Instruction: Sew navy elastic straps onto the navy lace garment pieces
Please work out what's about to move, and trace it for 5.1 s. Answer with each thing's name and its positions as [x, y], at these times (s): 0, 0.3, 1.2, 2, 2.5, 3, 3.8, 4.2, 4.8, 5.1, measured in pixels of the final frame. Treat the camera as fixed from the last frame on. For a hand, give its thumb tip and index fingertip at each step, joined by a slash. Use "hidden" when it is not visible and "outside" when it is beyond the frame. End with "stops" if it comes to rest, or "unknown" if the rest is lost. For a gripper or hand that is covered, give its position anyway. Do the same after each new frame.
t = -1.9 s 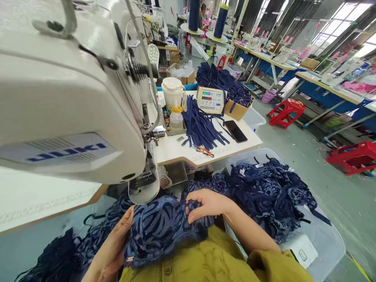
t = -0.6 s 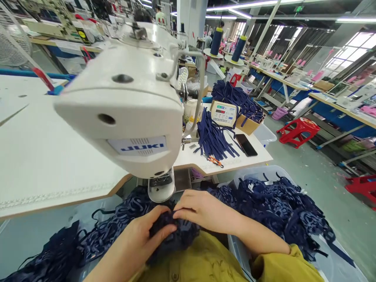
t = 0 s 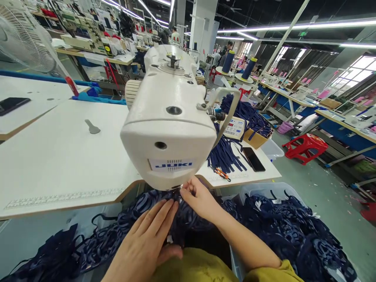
navy lace garment with straps: [181, 218] [182, 216] [181, 214] [182, 212] [180, 211] [184, 207] [187, 252] [174, 234] [184, 223] [175, 222]
left hand: [182, 247]/[179, 206] [168, 224]/[179, 202] [157, 222]/[177, 195] [157, 221]/[177, 194] [154, 219]/[170, 199] [159, 219]/[174, 199] [180, 245]/[180, 212] [167, 212]/[168, 204] [175, 215]/[180, 201] [165, 213]/[174, 205]
right hand: [182, 192]/[183, 190] [184, 188]/[184, 185] [183, 186]/[182, 183] [183, 186]/[180, 182] [182, 186]/[180, 184] [205, 187]/[205, 193] [187, 225]/[177, 228] [177, 199]/[179, 202] unknown

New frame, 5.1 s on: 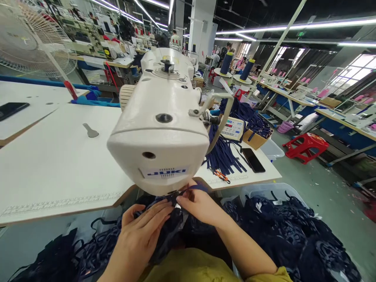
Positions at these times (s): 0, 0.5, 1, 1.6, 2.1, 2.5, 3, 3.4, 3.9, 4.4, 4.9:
navy lace garment with straps: [173, 227] [164, 228] [170, 230] [183, 221] [185, 219] [183, 219] [184, 222] [186, 222] [187, 220] [186, 219] [182, 224]
left hand: [162, 218]/[172, 210] [157, 217]/[167, 209] [162, 222]/[173, 209] [171, 211]/[177, 198] [172, 211]/[176, 197] [171, 213]/[176, 194] [173, 214]/[174, 200] [174, 214]/[179, 200] [175, 211]/[180, 196] [175, 212]/[175, 198] [167, 218]/[177, 204]
right hand: [179, 197]/[179, 192] [178, 201]/[180, 196] [178, 202]/[180, 196] [176, 177]/[172, 174] [176, 177]/[173, 176] [176, 178]/[172, 177] [174, 178]/[171, 178] [173, 178]/[170, 177] [173, 178]/[170, 179] [176, 178]/[172, 181] [180, 209]/[181, 211]

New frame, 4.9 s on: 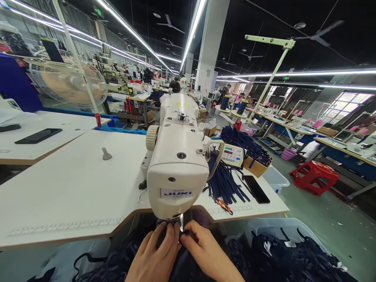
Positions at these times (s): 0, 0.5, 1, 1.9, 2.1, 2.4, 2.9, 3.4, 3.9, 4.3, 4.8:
navy lace garment with straps: [183, 257] [184, 275] [169, 257] [182, 252] [183, 251] [184, 250] [189, 247] [192, 244] [178, 245] [180, 241] [180, 241]
left hand: [169, 248]/[179, 232] [181, 269]/[178, 271] [157, 251]/[160, 240] [167, 241]/[178, 225] [168, 242]/[179, 226] [170, 242]/[178, 226] [172, 240]/[176, 224] [196, 266]/[181, 227] [151, 259]/[175, 235] [161, 257]/[178, 237] [158, 255]/[176, 232]
right hand: [182, 238]/[183, 241] [184, 263]/[182, 268] [175, 233]/[173, 236] [185, 209]/[183, 207] [185, 209]/[183, 207] [184, 208]/[183, 207] [198, 221]/[202, 224] [210, 223]/[216, 232] [182, 226]/[183, 215] [190, 227]/[182, 213] [187, 221]/[176, 213]

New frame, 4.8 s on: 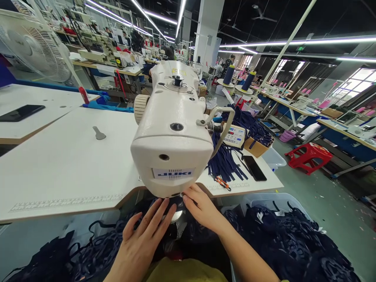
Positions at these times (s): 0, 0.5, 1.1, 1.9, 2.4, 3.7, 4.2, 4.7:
navy lace garment with straps: [179, 215] [181, 219] [181, 218] [180, 220] [180, 219] [184, 226] [174, 237] [175, 242]
left hand: [158, 227]/[175, 208] [158, 227]/[175, 206] [159, 227]/[173, 205] [156, 228]/[173, 206] [166, 234]/[178, 216] unknown
right hand: [186, 198]/[174, 191] [184, 195]/[183, 205] [183, 195]/[180, 204] [184, 194]/[176, 196] [182, 207]/[184, 204] [252, 181]/[251, 177] [196, 218]/[193, 216] [181, 229]/[175, 223]

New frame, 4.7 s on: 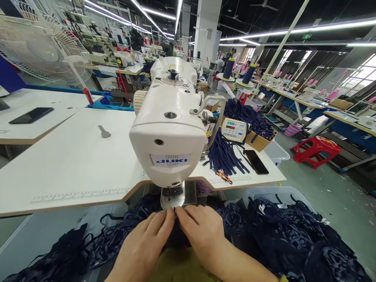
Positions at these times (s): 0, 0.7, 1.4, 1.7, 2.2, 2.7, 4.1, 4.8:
left hand: [165, 230]/[174, 214] [170, 227]/[178, 213] [175, 228]/[178, 219] [175, 227]/[178, 229] [174, 222]/[171, 222] [180, 223]/[180, 220] [179, 228]/[182, 225] [179, 229]/[183, 229]
right hand: [182, 216]/[176, 210] [187, 215]/[178, 210] [189, 220]/[182, 211] [184, 232]/[185, 232] [186, 210]/[187, 218] [183, 217]/[187, 228] [184, 224]/[183, 228] [188, 227]/[185, 231]

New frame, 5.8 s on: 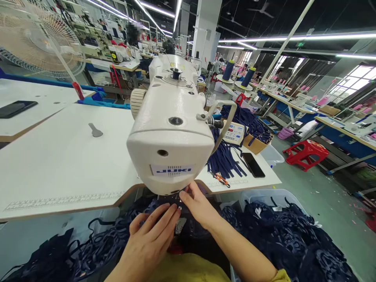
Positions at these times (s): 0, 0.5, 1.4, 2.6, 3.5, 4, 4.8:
navy lace garment with straps: [182, 219] [187, 221] [178, 212] [189, 220] [187, 219] [187, 224] [174, 240]
left hand: [170, 226]/[180, 212] [176, 216]/[178, 201] [163, 230]/[183, 214] [176, 212]/[179, 197] [176, 212]/[175, 196] [176, 215]/[178, 199] [139, 226]/[134, 219]
right hand: [180, 193]/[179, 188] [179, 182]/[177, 183] [181, 203]/[185, 211] [176, 181]/[173, 179] stops

